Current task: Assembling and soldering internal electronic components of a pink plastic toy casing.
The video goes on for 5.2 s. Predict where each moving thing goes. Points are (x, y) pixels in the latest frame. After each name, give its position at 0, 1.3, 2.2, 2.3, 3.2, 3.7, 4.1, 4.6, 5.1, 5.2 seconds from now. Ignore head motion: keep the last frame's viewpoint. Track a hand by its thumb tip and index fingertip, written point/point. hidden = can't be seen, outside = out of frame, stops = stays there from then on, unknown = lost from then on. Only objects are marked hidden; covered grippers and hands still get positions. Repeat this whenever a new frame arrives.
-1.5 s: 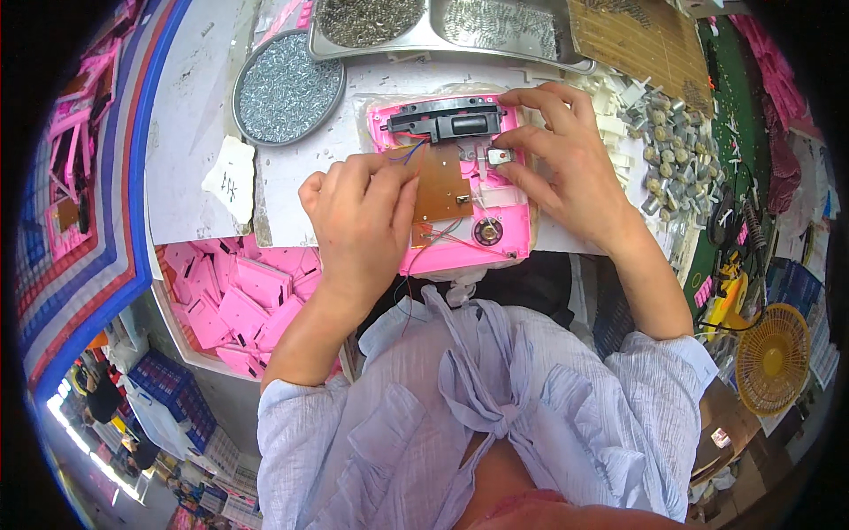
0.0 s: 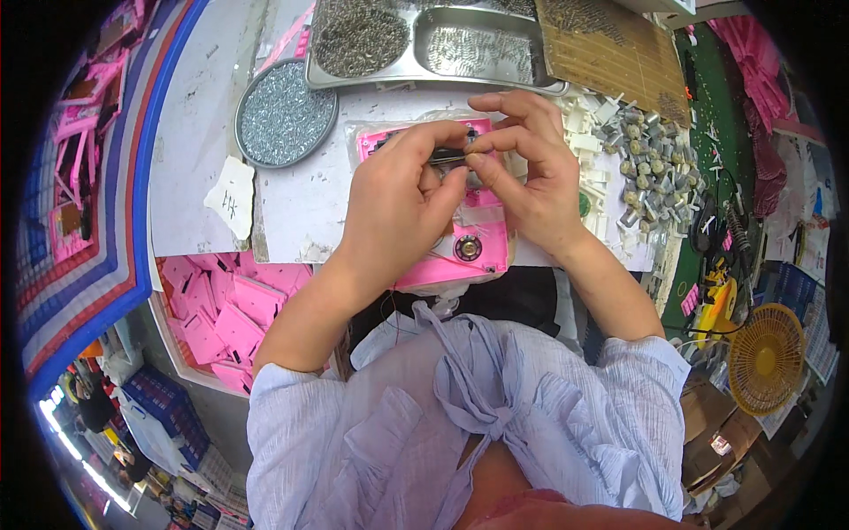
black soldering iron: hidden hidden (559, 259) (559, 259) (564, 261) (556, 247) (552, 242) (571, 238) (558, 239) (565, 243)
left hand: (456, 176)/(456, 145) (467, 191)/(471, 184) (463, 188)/(467, 182) (463, 188)/(467, 182) (465, 188)/(470, 180) (469, 184)/(476, 173) (467, 186)/(472, 174) stops
right hand: (474, 163)/(476, 150) (744, 337)/(744, 325) (545, 269)/(563, 250) (545, 268)/(562, 250) (549, 267)/(565, 252) (545, 254)/(560, 237) (541, 249)/(554, 233) (559, 252)/(575, 225) (547, 247)/(560, 227) (551, 249)/(565, 230)

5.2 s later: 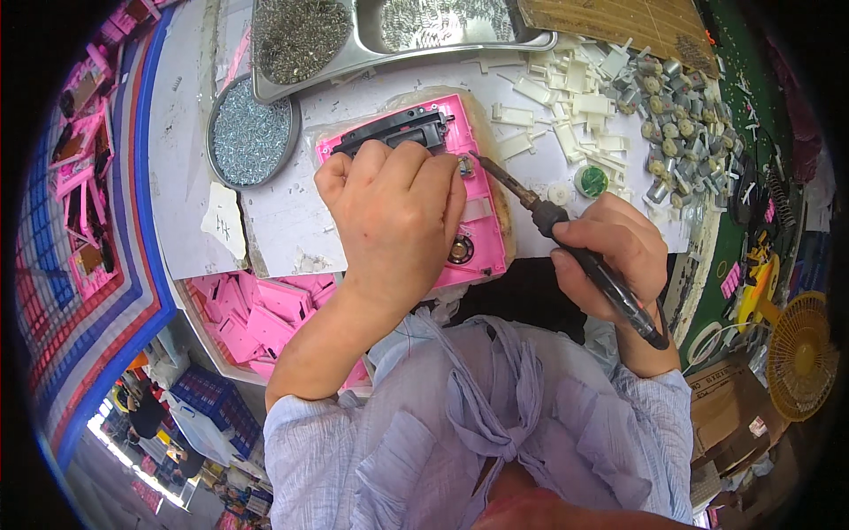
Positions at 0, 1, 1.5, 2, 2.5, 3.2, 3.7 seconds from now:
black soldering iron: (570, 240) (593, 243) (584, 233) (574, 237) (565, 238) (577, 240) (574, 243)
left hand: (454, 174)/(449, 170) (451, 173)/(451, 163) (434, 183)/(440, 158) (443, 175)/(449, 162) stops
right hand: (556, 246)/(566, 226) (577, 253)/(592, 232) (571, 242)/(587, 221) (562, 243)/(572, 225) (555, 244)/(561, 228) (565, 249)/(578, 232) (563, 251)/(575, 234)

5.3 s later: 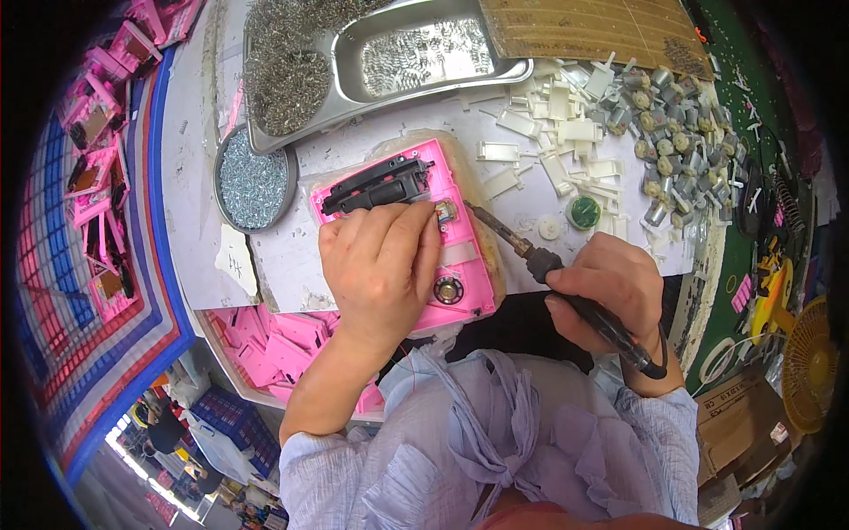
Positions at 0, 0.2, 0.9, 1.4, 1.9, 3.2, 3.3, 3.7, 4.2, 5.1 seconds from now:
black soldering iron: (561, 281) (560, 280) (562, 280) (555, 280) (457, 215) (390, 158) (388, 161) (393, 163) (456, 211) (486, 271)
thin red wire: hidden hidden hidden (341, 217) (344, 214) (377, 208) (378, 209) (378, 207) (396, 211) (391, 210)
right hand: (551, 289)/(555, 277) (550, 290)/(553, 278) (549, 291)/(553, 276) (548, 287)/(555, 268) (446, 244)/(414, 190) (383, 202)/(338, 132) (381, 207)/(336, 136) (391, 201)/(337, 148) (436, 252)/(416, 208) (477, 278)/(470, 257)

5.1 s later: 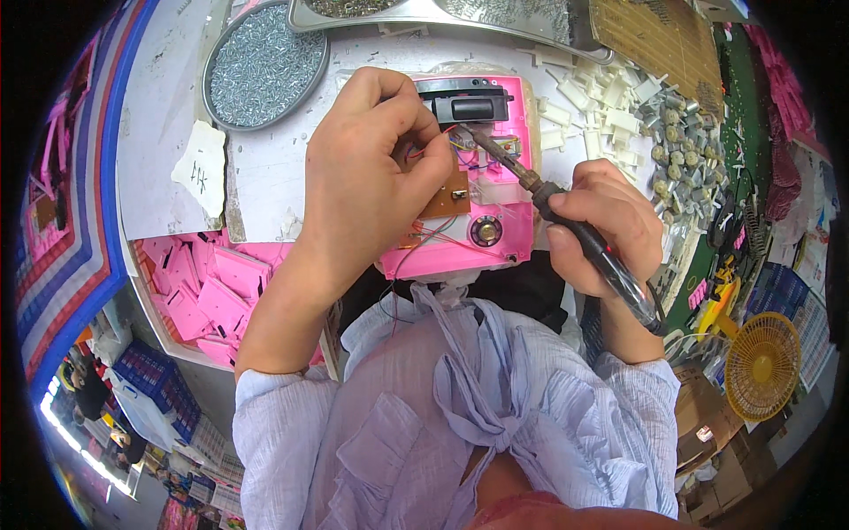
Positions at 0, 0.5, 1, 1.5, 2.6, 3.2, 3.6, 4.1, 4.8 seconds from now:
black soldering iron: (564, 215) (555, 216) (572, 216) (560, 207) (586, 222) (603, 222) (629, 222) (603, 219) (599, 214)
thin blue wire: (425, 153) (425, 153) (425, 153) (425, 153) (425, 153) (425, 153) (425, 153) (427, 147) (425, 133)
left hand: (435, 142)/(424, 137) (435, 137)/(423, 137) (436, 138)/(421, 138) (437, 137)/(425, 137) (440, 137)/(426, 134) (431, 141)/(422, 134) (430, 145)/(421, 135) (433, 149)/(423, 144) (419, 136)/(411, 128)
right hand: (543, 221)/(558, 196) (535, 216)/(544, 204) (554, 218)/(566, 195) (540, 207)/(548, 186) (565, 223)/(582, 200) (580, 226)/(600, 200) (609, 223)/(633, 199) (582, 223)/(602, 201) (577, 219)/(599, 193)

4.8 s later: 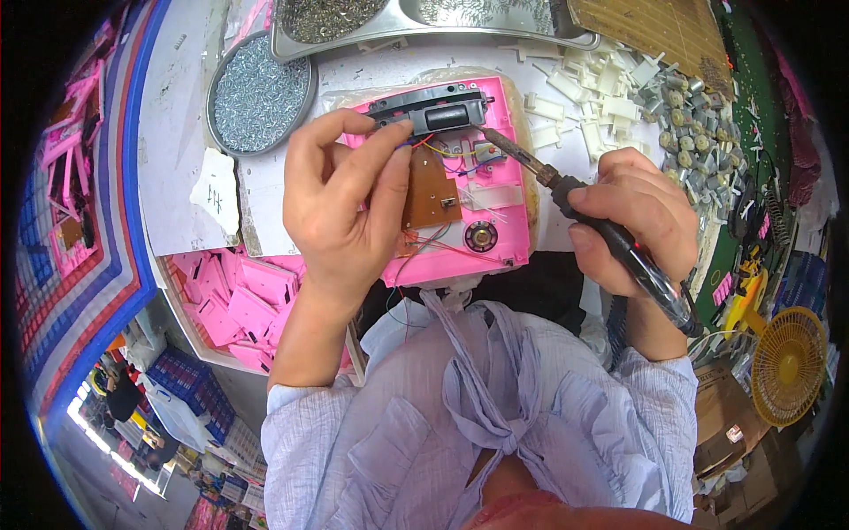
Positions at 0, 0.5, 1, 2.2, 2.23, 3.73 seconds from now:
black soldering iron: (588, 212) (593, 214) (549, 209) (555, 215) (558, 215) (637, 215)
thin blue wire: (406, 146) (434, 144) (429, 141) hidden hidden hidden
left hand: (401, 149)/(391, 143) (429, 154)/(423, 149) (424, 153)/(414, 156) unknown
right hand: (567, 219)/(582, 190) (570, 218)/(586, 188) (535, 207)/(538, 183) (540, 219)/(541, 193) (541, 219)/(544, 194) (619, 218)/(643, 192)

